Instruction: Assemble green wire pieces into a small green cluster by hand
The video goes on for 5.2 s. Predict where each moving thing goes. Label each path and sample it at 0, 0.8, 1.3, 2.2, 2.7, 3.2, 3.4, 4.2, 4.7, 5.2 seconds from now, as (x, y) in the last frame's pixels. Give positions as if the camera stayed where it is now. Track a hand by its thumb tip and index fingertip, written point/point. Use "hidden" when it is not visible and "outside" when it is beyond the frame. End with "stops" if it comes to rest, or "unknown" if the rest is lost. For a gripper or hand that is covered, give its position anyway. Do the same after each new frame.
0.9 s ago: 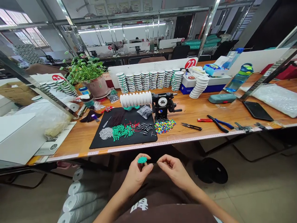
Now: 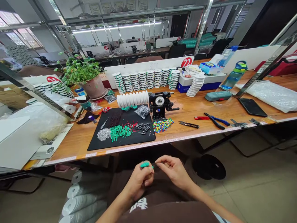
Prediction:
cluster of green wire pieces: (145, 165) (147, 166) (143, 165) (144, 159) (145, 163) (145, 163) (147, 164) (135, 160) (131, 158) (131, 152)
left hand: (154, 169)/(151, 174) (157, 171)/(152, 173) (155, 164)/(154, 170) (153, 160)/(151, 163) (152, 164)/(150, 169) (154, 167)/(150, 172) (156, 169)/(150, 171) (147, 159)/(144, 163) (144, 157)/(141, 162) (140, 151)/(137, 158)
right hand: (157, 163)/(155, 166) (154, 169)/(152, 171) (156, 167)/(153, 166) (157, 161)/(157, 164) (156, 160)/(156, 164) (156, 164)/(154, 166) (154, 167)/(152, 170) (160, 161)/(160, 161) (162, 157)/(158, 161) (159, 159)/(157, 165)

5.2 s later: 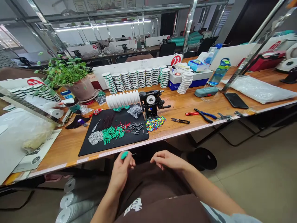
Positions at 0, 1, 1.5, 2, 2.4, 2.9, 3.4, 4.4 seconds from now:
cluster of green wire pieces: (124, 155) (130, 162) (131, 164) (130, 166) (130, 166) (127, 168) (135, 169) (134, 169)
left hand: (133, 152)/(131, 159) (138, 161)/(134, 169) (139, 164)/(138, 171) (138, 165)/(134, 173) (137, 165)/(136, 172) (137, 166)/(134, 174) (143, 172)/(140, 176) (146, 167)/(146, 172)
right hand: (153, 159)/(152, 164) (151, 166)/(148, 166) (151, 173)/(146, 168) (146, 182)/(136, 167) (144, 174)/(146, 176) (151, 157)/(153, 160) (147, 165)/(146, 168) (147, 168)/(143, 166)

